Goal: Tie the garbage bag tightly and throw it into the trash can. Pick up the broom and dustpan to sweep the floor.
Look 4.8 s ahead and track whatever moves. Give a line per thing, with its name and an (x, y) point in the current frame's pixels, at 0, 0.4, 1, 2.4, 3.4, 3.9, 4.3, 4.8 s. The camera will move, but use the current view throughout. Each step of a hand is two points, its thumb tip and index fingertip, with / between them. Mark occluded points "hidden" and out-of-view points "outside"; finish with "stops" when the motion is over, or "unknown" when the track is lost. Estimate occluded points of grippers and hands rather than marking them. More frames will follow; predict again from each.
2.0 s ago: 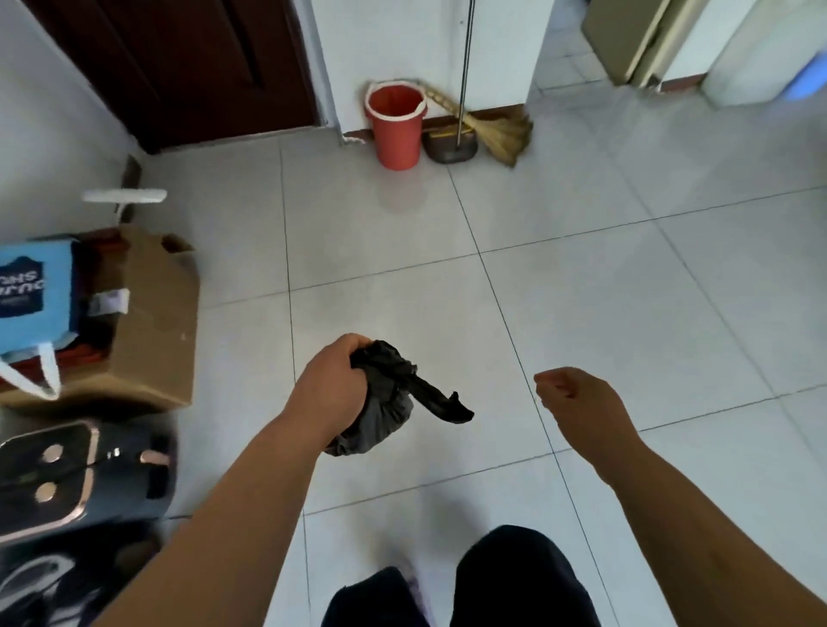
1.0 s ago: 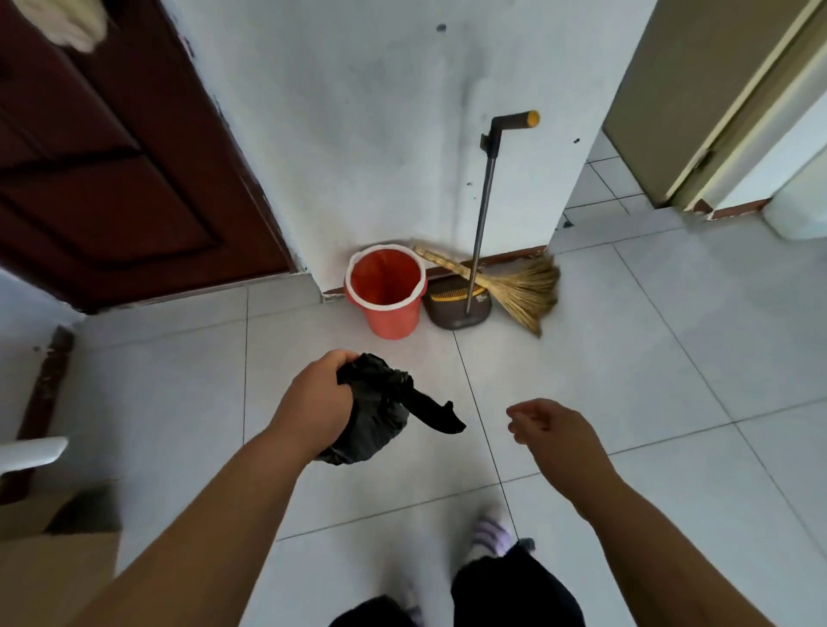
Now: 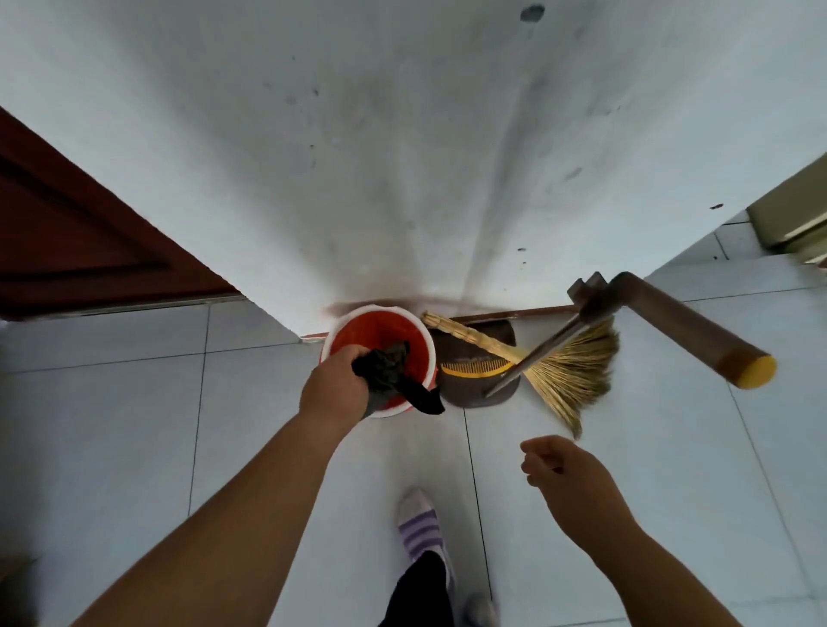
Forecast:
small black garbage bag: (384, 375) (394, 352) (401, 365) stops
long-handled brown and yellow dustpan: (477, 366) (477, 366) (477, 366) (477, 366) (476, 372) (469, 374) (481, 379) (507, 473)
short straw broom: (532, 363) (532, 363) (532, 363) (532, 363) (521, 364) (532, 374) (589, 382) (615, 435)
left hand: (359, 369)/(371, 350) (366, 340)/(376, 327) (380, 362)/(382, 349) (573, 358)/(529, 356) (531, 336)/(521, 335) (520, 341)/(523, 341) (549, 390)/(548, 377) (655, 621)/(640, 601)
right hand: (527, 457)/(520, 451) (497, 421)/(490, 413) (502, 428)/(496, 419) (640, 364)/(640, 372) (487, 352)/(480, 323) (495, 337)/(497, 350) (617, 352)/(621, 355) (722, 453)/(706, 460)

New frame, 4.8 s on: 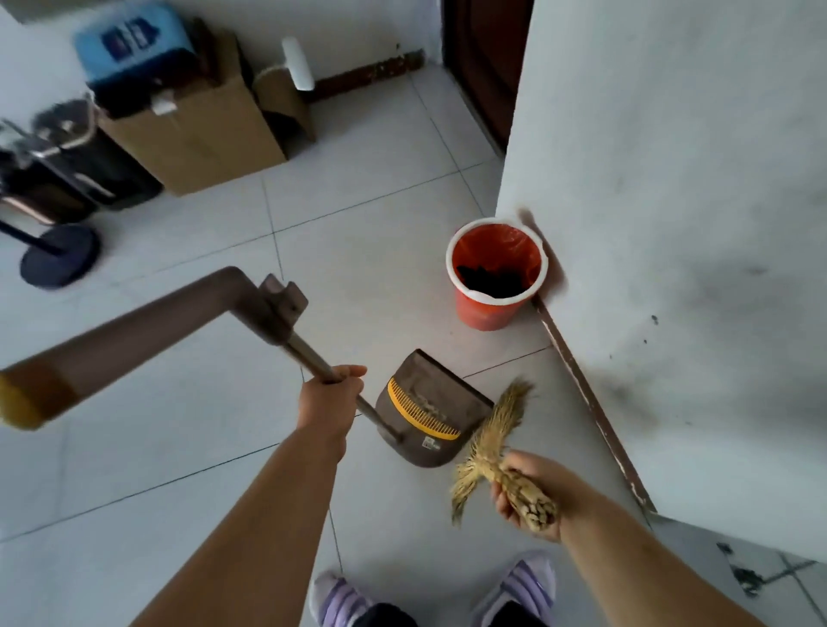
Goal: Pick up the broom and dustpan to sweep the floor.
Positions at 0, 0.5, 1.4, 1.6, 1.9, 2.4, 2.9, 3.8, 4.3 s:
long-handled brown and yellow dustpan: (430, 410) (277, 443) (25, 427) outside outside outside outside outside outside
short straw broom: (491, 460) (289, 433) outside outside outside outside outside outside outside
left hand: (356, 383)/(367, 369) (26, 461)/(35, 449) outside outside outside outside outside outside outside
right hand: (499, 471)/(489, 473) (210, 483)/(217, 494) outside outside outside outside outside outside outside

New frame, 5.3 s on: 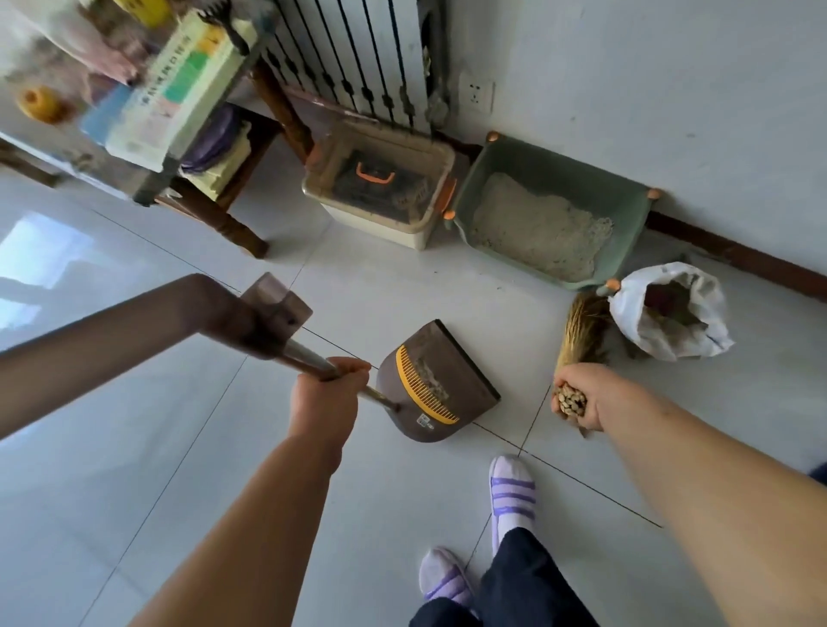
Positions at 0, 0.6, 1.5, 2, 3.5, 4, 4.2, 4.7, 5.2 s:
long-handled brown and yellow dustpan: (434, 383) (382, 344) (339, 348) (336, 357) (312, 425) (325, 450) (330, 477) (318, 523) (233, 579)
short straw broom: (578, 354) (516, 330) (449, 290) (462, 343) (428, 352) (512, 403) (459, 433) (482, 507) (391, 496)
left hand: (362, 377)/(371, 366) (318, 356)/(324, 346) (276, 365)/(280, 355) (277, 375)/(282, 365) (248, 446)/(253, 437) (256, 467)/(262, 459) (262, 486)/(268, 481) (239, 535)/(243, 530) (131, 622)/(130, 614)
right hand: (561, 390)/(559, 382) (512, 375)/(510, 374) (456, 326)/(452, 328) (500, 400)/(503, 388) (468, 394)/(472, 387) (517, 458)/(510, 456) (466, 491)/(464, 489) (468, 534)/(469, 532) (416, 565)/(421, 562)

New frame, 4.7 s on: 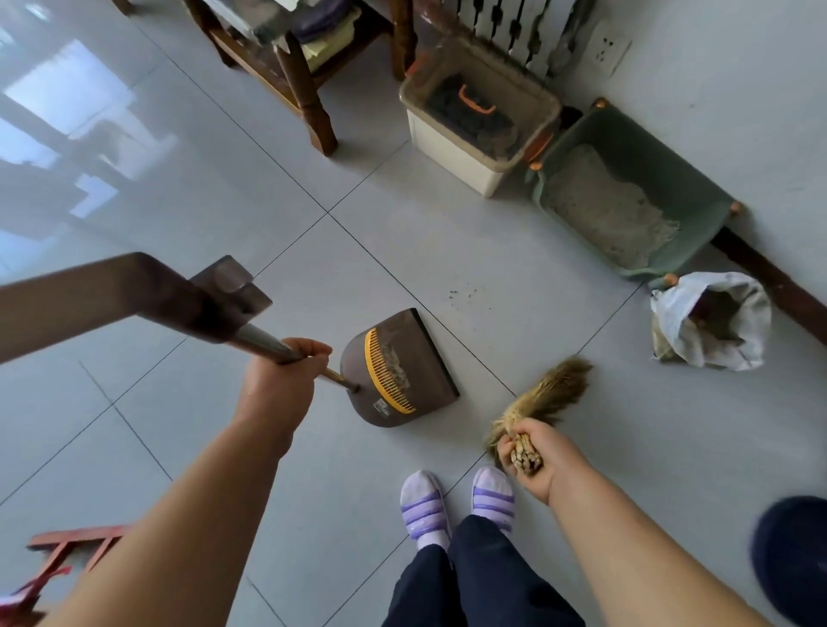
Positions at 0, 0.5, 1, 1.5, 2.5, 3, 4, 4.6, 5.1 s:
long-handled brown and yellow dustpan: (397, 370) (319, 387) (121, 398) (113, 454) (300, 264) (344, 248) (310, 273) (304, 223) (358, 239)
short straw broom: (530, 414) (459, 373) (309, 488) (247, 578) (452, 330) (493, 309) (365, 416) (423, 277) (482, 295)
left hand: (322, 357)/(331, 351) (221, 391)/(226, 381) outside outside (191, 287)/(199, 282) (254, 243)/(266, 238) (239, 237)/(248, 233) (236, 205)/(239, 199) (299, 223)/(306, 215)
right hand: (508, 434)/(511, 431) (471, 435)/(470, 438) (368, 567)/(364, 558) (314, 599)/(315, 598) (538, 354)/(525, 351) (579, 390)/(564, 370) (349, 421)/(354, 419) (408, 316)/(404, 313) (490, 361)/(504, 344)

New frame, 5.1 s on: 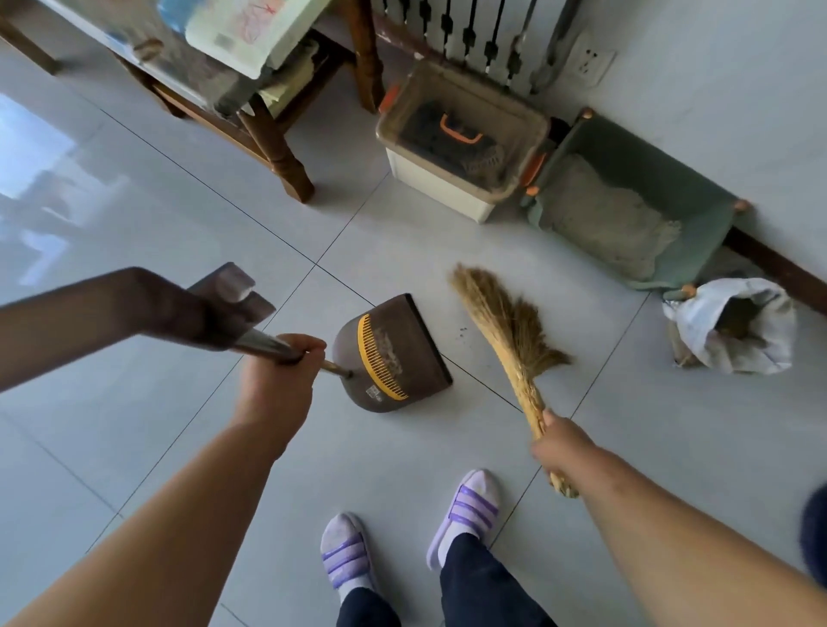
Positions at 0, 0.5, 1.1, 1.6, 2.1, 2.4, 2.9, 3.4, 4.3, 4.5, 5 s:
long-handled brown and yellow dustpan: (389, 356) (393, 351) (358, 359) (336, 357) (332, 360) (330, 379) (335, 434) outside hidden hidden hidden
short straw broom: (516, 362) (539, 412) (490, 405) (439, 385) (442, 389) (446, 416) (422, 495) outside outside hidden hidden
left hand: (318, 349)/(327, 343) (324, 345)/(332, 351) (276, 358)/(283, 354) (250, 359)/(257, 351) (250, 360)/(257, 352) (232, 390)/(235, 383) (247, 422)/(257, 415) (457, 536)/(476, 549) unknown
right hand: (541, 442)/(548, 413) (521, 484)/(525, 471) (502, 508)/(507, 483) (494, 491)/(478, 464) (475, 468)/(477, 445) (495, 523)/(493, 477) outside/(458, 590) outside outside unknown

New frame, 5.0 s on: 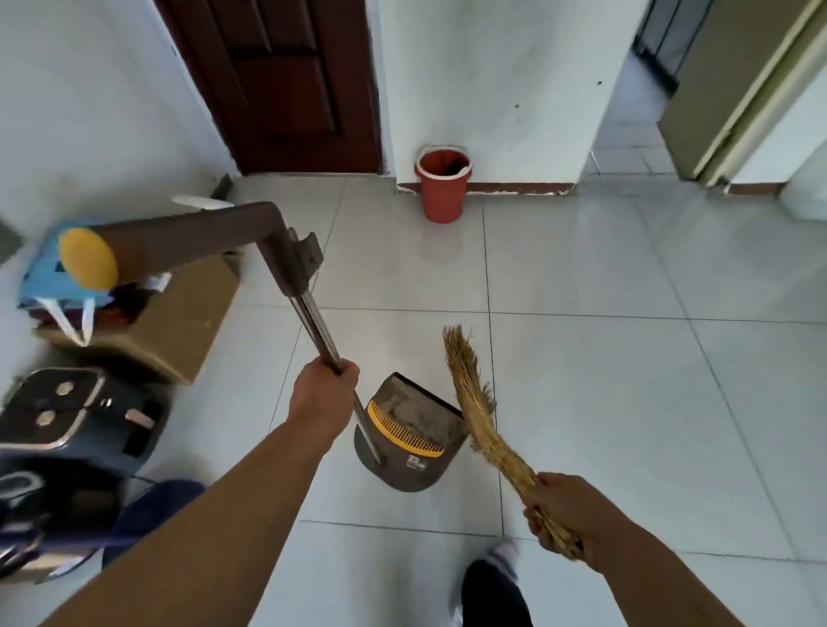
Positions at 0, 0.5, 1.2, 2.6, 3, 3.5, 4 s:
long-handled brown and yellow dustpan: (410, 432) (467, 220) (483, 76) (497, 49) stops
short straw broom: (486, 436) (526, 233) (544, 114) (561, 87) stops
left hand: (351, 363)/(354, 373) (422, 164)/(422, 173) (472, 19)/(462, 28) (528, 28)/(519, 28) (525, 13)/(516, 10) (520, 27)/(513, 28) (514, 16)/(503, 17)
right hand: (529, 511)/(523, 507) (549, 266)/(545, 266) (564, 132)/(560, 135) (575, 96)/(573, 98) stops

